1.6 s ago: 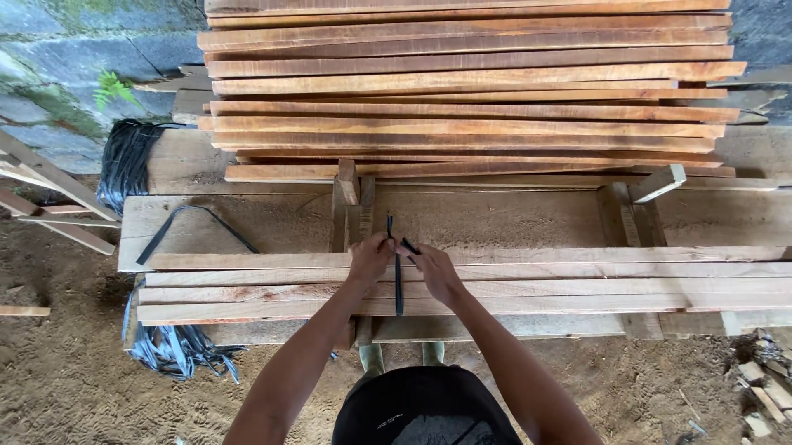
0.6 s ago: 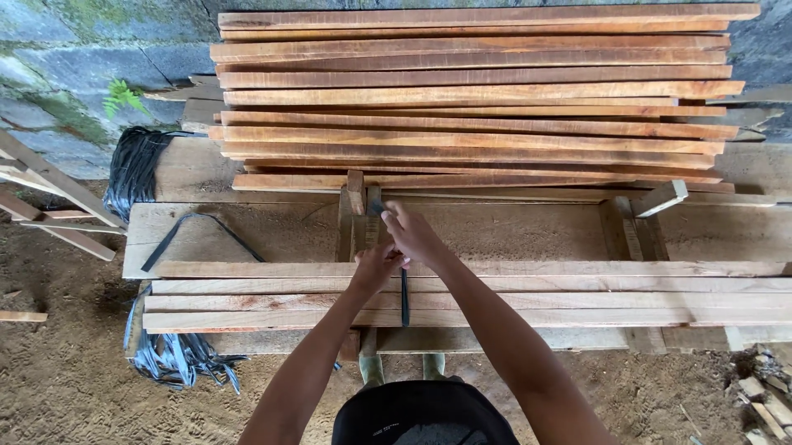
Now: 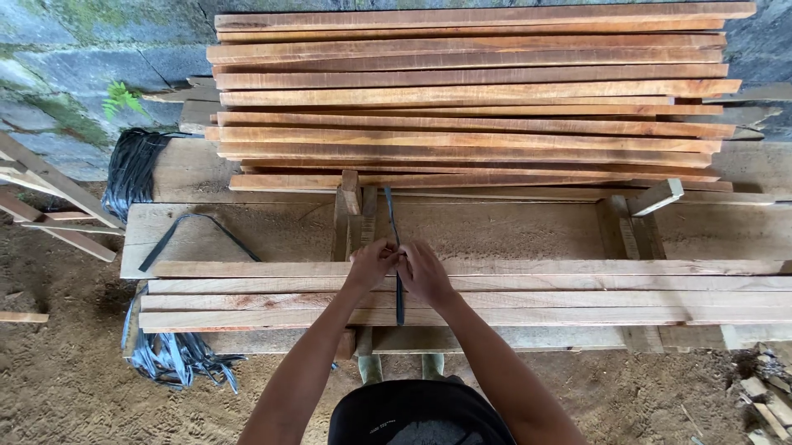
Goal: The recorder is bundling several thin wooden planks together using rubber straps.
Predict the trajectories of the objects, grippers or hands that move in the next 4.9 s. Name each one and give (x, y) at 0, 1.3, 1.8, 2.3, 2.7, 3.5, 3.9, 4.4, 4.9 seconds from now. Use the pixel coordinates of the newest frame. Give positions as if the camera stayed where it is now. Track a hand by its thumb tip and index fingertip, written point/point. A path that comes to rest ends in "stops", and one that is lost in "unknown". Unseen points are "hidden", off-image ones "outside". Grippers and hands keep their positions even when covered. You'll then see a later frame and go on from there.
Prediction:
black rubber strap: (400, 278) (397, 281) (397, 284) (397, 280) (394, 274) (393, 265) (393, 258) stops
left hand: (400, 250)/(399, 252) (394, 259)/(379, 253) (392, 258)/(384, 254) (393, 260)/(383, 251) (389, 260)/(380, 254) (389, 258)/(387, 259) (393, 266)/(388, 268) stops
right hand: (402, 256)/(400, 255) (400, 256)/(395, 252) (400, 260)/(400, 255) (396, 253)/(406, 267) (393, 250)/(403, 255) (396, 248)/(398, 254) (397, 247)/(403, 246) (395, 238)/(399, 233) (388, 220)/(387, 229)

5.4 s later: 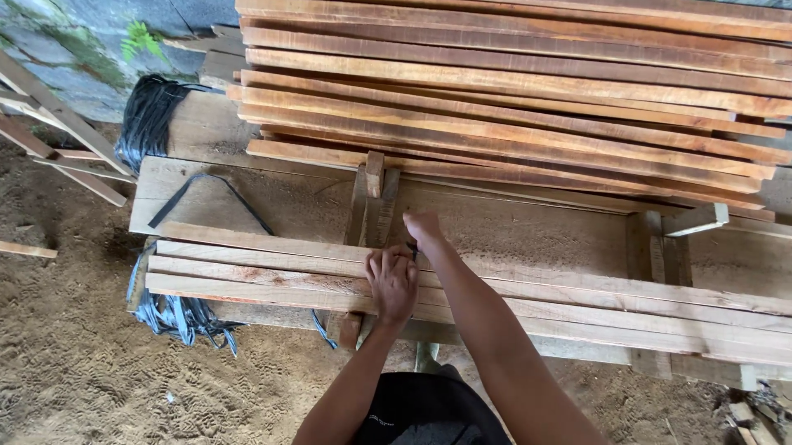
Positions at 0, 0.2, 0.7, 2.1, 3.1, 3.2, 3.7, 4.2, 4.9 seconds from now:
black rubber strap: (413, 250) (413, 253) (420, 260) (413, 283) stops
black rubber strap: (247, 206) (247, 206) (247, 206) (247, 206) (306, 305) (330, 310) (383, 318) (423, 299) (510, 264)
left hand: (411, 261)/(411, 270) (411, 262)/(411, 273) (418, 271)/(411, 255) (394, 361)/(400, 342) (327, 339)/(333, 329) (337, 354)/(345, 342) (406, 377)/(420, 376) (350, 316)/(360, 311) (454, 273)/(459, 265)
right hand: (401, 216)/(409, 223) (409, 217)/(417, 222) (439, 222)/(443, 231) (420, 297)/(435, 270) (410, 337)/(419, 306) (405, 341)/(404, 328) (407, 349)/(400, 346) (447, 337)/(439, 334) (598, 293)/(600, 287)

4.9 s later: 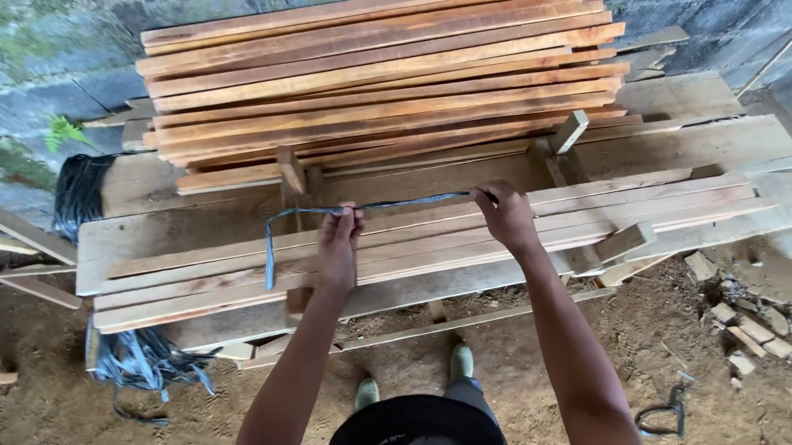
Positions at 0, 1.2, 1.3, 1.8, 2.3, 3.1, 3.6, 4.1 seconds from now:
black rubber strap: (408, 201) (472, 167) (472, 162) (481, 157) (524, 167) (512, 171) stops
left hand: (348, 209)/(353, 204) (422, 172)/(426, 174) (408, 172)/(412, 172) (387, 172)/(392, 173) (484, 172)/(488, 177) (505, 267)/(502, 202) (497, 258)/(501, 203) (495, 262)/(512, 229)
right hand: (473, 195)/(474, 190) (517, 166)/(509, 163) (526, 164)/(519, 157) (565, 152)/(560, 145) (531, 176)/(524, 149) (514, 185)/(516, 193) (513, 185)/(515, 193) (512, 183)/(507, 188)

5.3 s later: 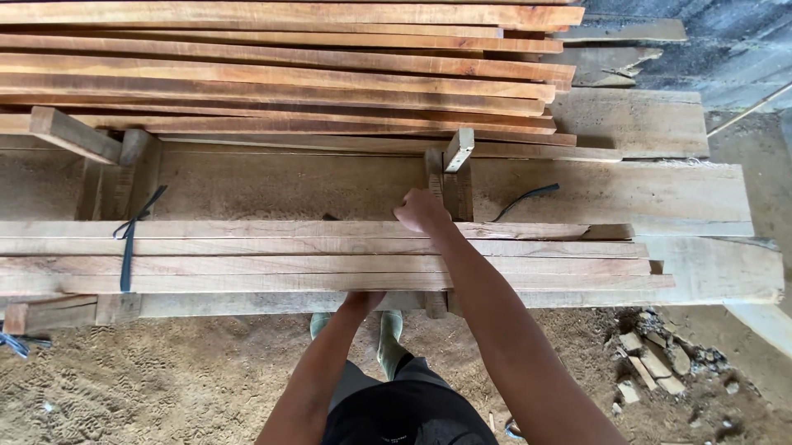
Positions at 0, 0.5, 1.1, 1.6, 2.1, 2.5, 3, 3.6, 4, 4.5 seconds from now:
black rubber strap: (510, 205) (467, 218) (426, 234) (431, 242) (428, 265) (410, 263) (410, 253) (412, 252) (410, 251) (415, 257)
left hand: (388, 292)/(385, 289) (385, 299)/(400, 284) (400, 304)/(413, 294) (392, 298)/(405, 286) (409, 294)/(409, 292) (411, 239)/(412, 233) (411, 207)/(407, 200) (418, 218)/(409, 210) (417, 217)/(411, 210) (427, 228)/(422, 213)
right hand: (400, 216)/(406, 222) (411, 205)/(415, 206) (425, 268)/(427, 248) (430, 285)/(420, 279) (431, 257)/(427, 231) (429, 226)/(426, 223) (425, 216)/(420, 208) (430, 194)/(428, 189) (425, 210)/(422, 203) (430, 205)/(427, 201)

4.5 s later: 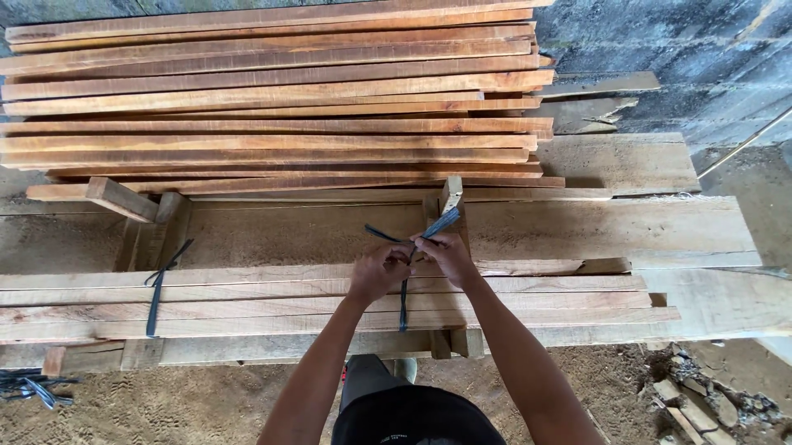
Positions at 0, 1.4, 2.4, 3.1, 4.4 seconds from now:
left hand: (413, 263)/(408, 249) (401, 251)/(403, 253) (385, 240)/(389, 242) (399, 247)/(389, 261) (394, 248)/(394, 247)

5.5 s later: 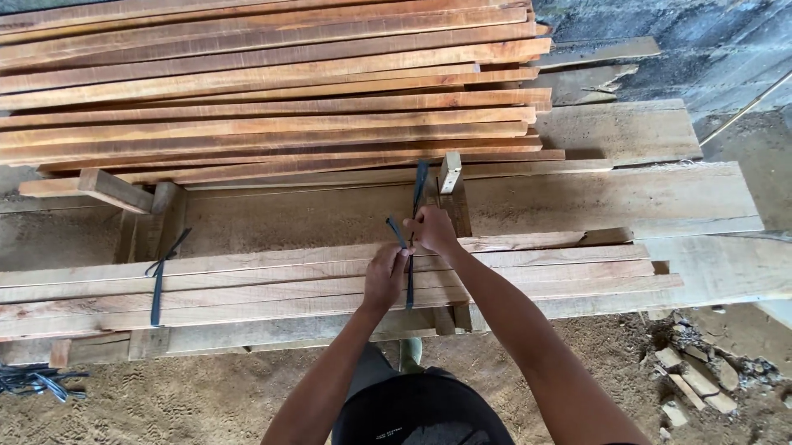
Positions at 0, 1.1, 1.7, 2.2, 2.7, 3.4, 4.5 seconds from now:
left hand: (404, 247)/(411, 253) (407, 258)/(411, 266) (402, 257)/(407, 266) (398, 255)/(401, 263) (400, 259)/(405, 270) (394, 253)/(399, 265) (392, 252)/(399, 262)
right hand: (411, 221)/(416, 228) (412, 209)/(412, 217) (407, 201)/(409, 213) (393, 204)/(395, 215) (399, 203)/(403, 216) (383, 218)/(390, 228) (383, 212)/(389, 221)

